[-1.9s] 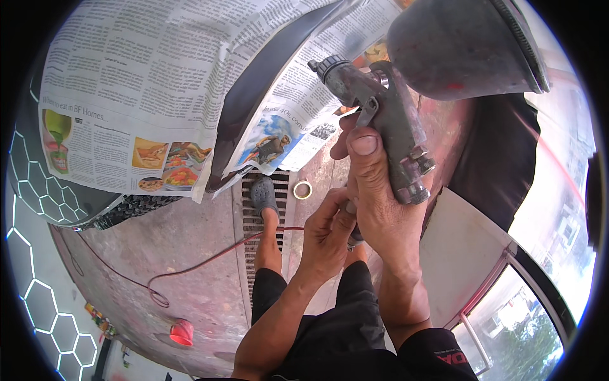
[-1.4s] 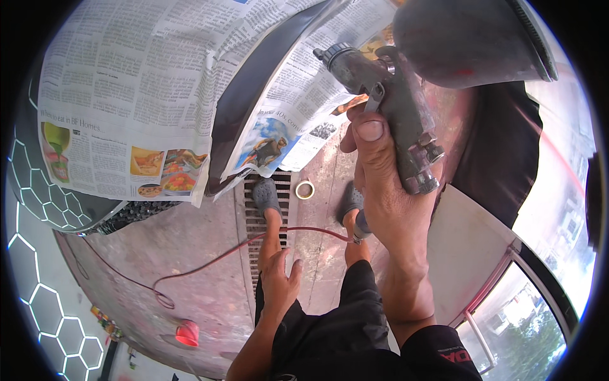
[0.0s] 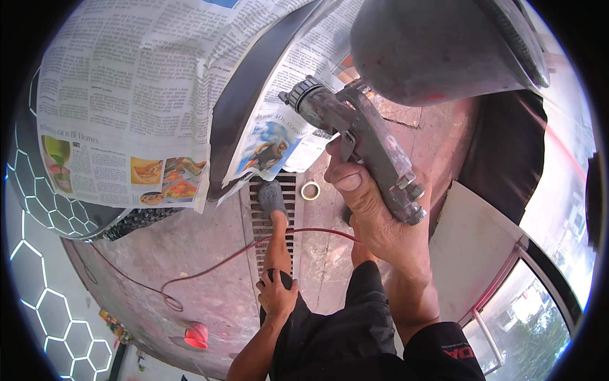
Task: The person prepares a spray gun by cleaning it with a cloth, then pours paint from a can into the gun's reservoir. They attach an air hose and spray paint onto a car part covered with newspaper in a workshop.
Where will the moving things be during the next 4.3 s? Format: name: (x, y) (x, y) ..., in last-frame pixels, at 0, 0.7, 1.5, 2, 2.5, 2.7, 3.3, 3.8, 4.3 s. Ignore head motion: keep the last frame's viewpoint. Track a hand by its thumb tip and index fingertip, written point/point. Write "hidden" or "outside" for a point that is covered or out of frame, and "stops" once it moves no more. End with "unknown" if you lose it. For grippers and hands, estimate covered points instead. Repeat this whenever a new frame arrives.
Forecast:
gray metal spray gun with cup: (369, 131) (357, 139) (412, 103) (365, 136) (433, 102) (398, 108) (414, 94) (415, 102) (409, 121)
red air hose: (240, 251) (237, 255) (234, 256) (241, 252) (256, 246) (254, 248) (249, 250) (250, 253) (256, 254)
paint-stained round cup lid: (525, 40) (515, 42) (550, 57) (504, 53) (550, 65) (524, 42) (548, 52) (536, 48) (531, 62)
right hand: (325, 172)/(332, 145) (317, 182)/(324, 149) (366, 128)/(358, 106) (326, 174)/(333, 148) (391, 119)/(375, 102) (367, 129)/(357, 115) (366, 125)/(362, 107) (374, 126)/(367, 112) (373, 150)/(366, 130)

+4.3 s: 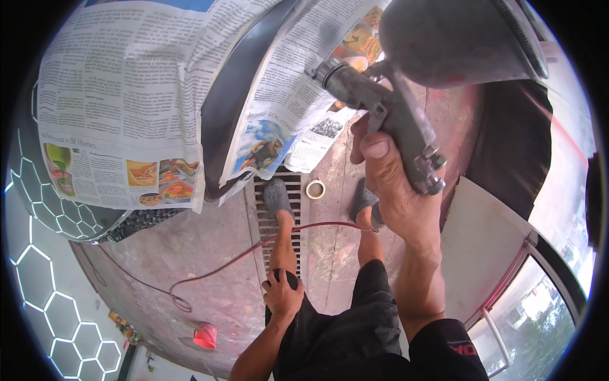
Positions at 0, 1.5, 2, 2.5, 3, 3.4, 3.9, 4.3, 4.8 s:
gray metal spray gun with cup: (400, 110) (412, 235) (380, 269) (370, 250) (349, 180) (328, 164) (321, 175) (318, 172) (317, 171)
red air hose: (245, 251) (275, 295) (267, 305) (274, 299) (291, 254) (284, 251) (288, 247) (285, 245) (282, 247)
paint-stained round cup lid: (525, 36) (466, 218) (425, 258) (416, 242) (374, 176) (355, 159) (356, 168) (351, 165) (351, 162)
left hand: (300, 283)/(282, 272) (392, 271)/(398, 265) (371, 296)/(375, 291) (358, 276)/(364, 270) (337, 210)/(342, 203) (315, 191)/(320, 186) (308, 207)/(306, 199) (310, 211)/(309, 206) (309, 212)/(307, 207)
right hand: (361, 142)/(357, 122) (408, 256)/(399, 256) (371, 292)/(367, 284) (360, 272)/(355, 263) (335, 194)/(331, 198) (316, 176)/(312, 178) (313, 181)/(307, 177) (308, 178)/(303, 174) (305, 175)/(302, 174)

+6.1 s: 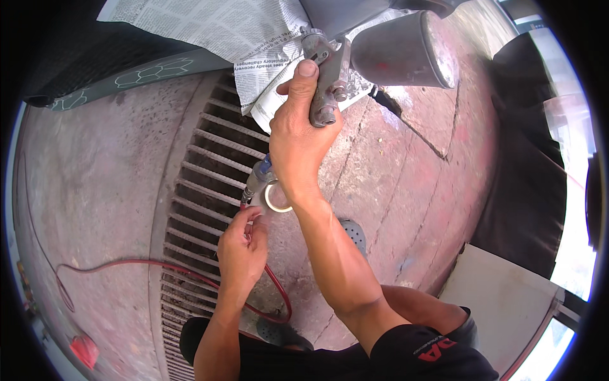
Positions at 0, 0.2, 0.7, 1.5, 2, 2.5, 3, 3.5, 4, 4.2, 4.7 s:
gray metal spray gun with cup: (333, 71) (338, 84) (352, 79) (369, 75) (381, 60) (382, 56) (357, 63) (338, 76) (382, 67) (402, 60) (383, 73)
paint-stained round cup lid: (442, 50) (424, 65) (427, 59) (439, 50) (455, 34) (459, 32) (459, 37) (426, 58) (463, 53) (484, 42) (445, 57)
left hand: (260, 224)/(257, 210) (261, 217)/(259, 206) (264, 216)/(261, 205) (270, 216)/(266, 206) (272, 215)/(267, 206) (271, 216)/(266, 207) (265, 221)/(261, 207) (254, 218)/(251, 208) (262, 217)/(260, 208) stops
right hand: (310, 61)/(281, 92) (322, 76)/(295, 103) (334, 71)/(309, 97) (353, 64)/(327, 85) (365, 47)/(334, 72) (366, 44)/(335, 70) (329, 55)/(306, 77) (321, 69)/(294, 95) (367, 56)/(331, 74) (391, 46)/(338, 63) (372, 62)/(344, 81)

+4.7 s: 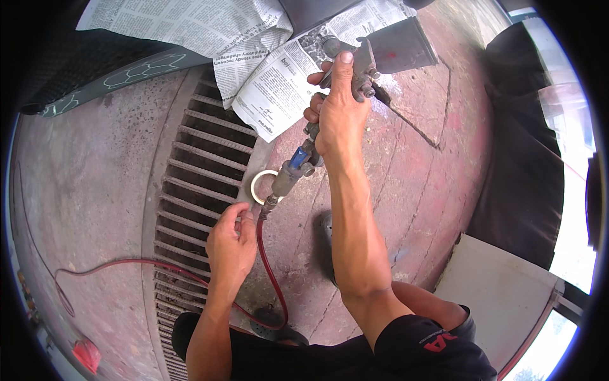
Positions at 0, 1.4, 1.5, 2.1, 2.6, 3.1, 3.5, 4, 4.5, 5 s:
gray metal spray gun with cup: (362, 61) (308, 65) (299, 62) (290, 52) (300, 69) (306, 72) (308, 77) (304, 72) (255, 62) (281, 78)
red air hose: (174, 268) (167, 268) (166, 269) (166, 269) (167, 269) (167, 269) (167, 269) (165, 268) stops
paint-stained round cup lid: (427, 40) (427, 37) (426, 36) (422, 31) (403, 55) (399, 63) (394, 69) (399, 59) (383, 42) (376, 72)
left hand: (248, 214)/(245, 206) (236, 220)/(234, 210) (232, 220)/(230, 211) (227, 218)/(225, 212) (225, 220)/(224, 213) (224, 220)/(224, 212) (227, 220)/(226, 213) (228, 221)/(227, 214) (224, 225)/(223, 217) (216, 225)/(217, 216)
right hand: (348, 50)/(321, 72) (282, 56)/(260, 81) (273, 53)/(248, 86) (256, 45)/(243, 63) (282, 58)/(252, 86) (292, 62)/(261, 85) (294, 69)/(266, 91) (285, 65)/(262, 86) (223, 61)/(227, 63) (267, 65)/(249, 76)

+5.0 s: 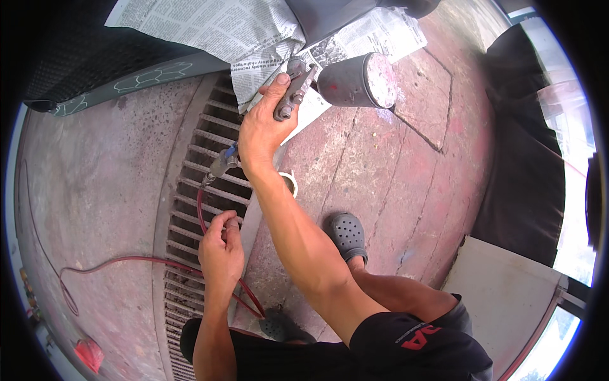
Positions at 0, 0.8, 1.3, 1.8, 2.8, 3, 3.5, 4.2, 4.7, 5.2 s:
gray metal spray gun with cup: (297, 86) (303, 73) (320, 76) (344, 70) (337, 159) (390, 170) (379, 46) (403, 36) (449, 92) hidden
red air hose: (176, 264) (176, 266) (179, 266) (186, 265) (86, 286) (40, 302) (58, 277) (125, 242) (33, 263) hidden
paint-stained round cup lid: (382, 80) (394, 67) (419, 69) (421, 50) (466, 143) (487, 95) (443, 4) outside (527, 59) hidden
left hand: (232, 222)/(232, 214) (233, 222)/(232, 216) (236, 222)/(235, 216) (247, 216)/(247, 210) (307, 271)/(255, 203) (339, 309)/(286, 249) outside outside outside unknown
right hand: (286, 73)/(268, 83) (289, 64)/(271, 74) (302, 67)/(272, 90) (332, 64)/(299, 88) (304, 173)/(295, 155) (363, 178)/(335, 173) (365, 43)/(345, 80) (376, 20)/(351, 63) (431, 82)/(395, 103) unknown

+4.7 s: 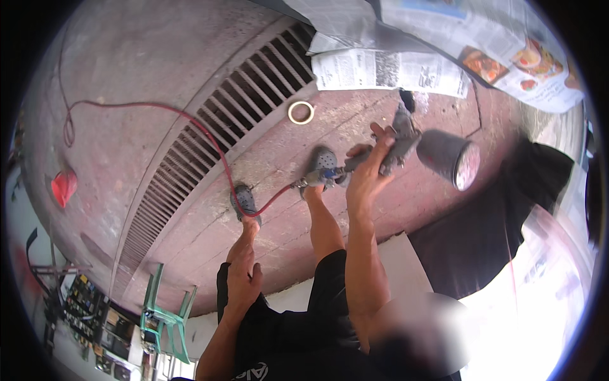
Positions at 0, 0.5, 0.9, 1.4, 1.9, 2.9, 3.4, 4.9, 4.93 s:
gray metal spray gun with cup: (402, 143) (128, 309) (57, 322) hidden hidden hidden hidden hidden hidden
red air hose: (186, 115) (32, 219) (32, 269) hidden hidden hidden hidden hidden hidden
paint-stained round cup lid: (466, 166) (143, 325) hidden hidden hidden hidden hidden hidden hidden
left hand: (259, 265)/(249, 246) (150, 335)/(131, 274) (54, 317)/(52, 309) unknown
right hand: (389, 135)/(379, 128) (135, 347)/(117, 306) (85, 335)/(74, 314) unknown

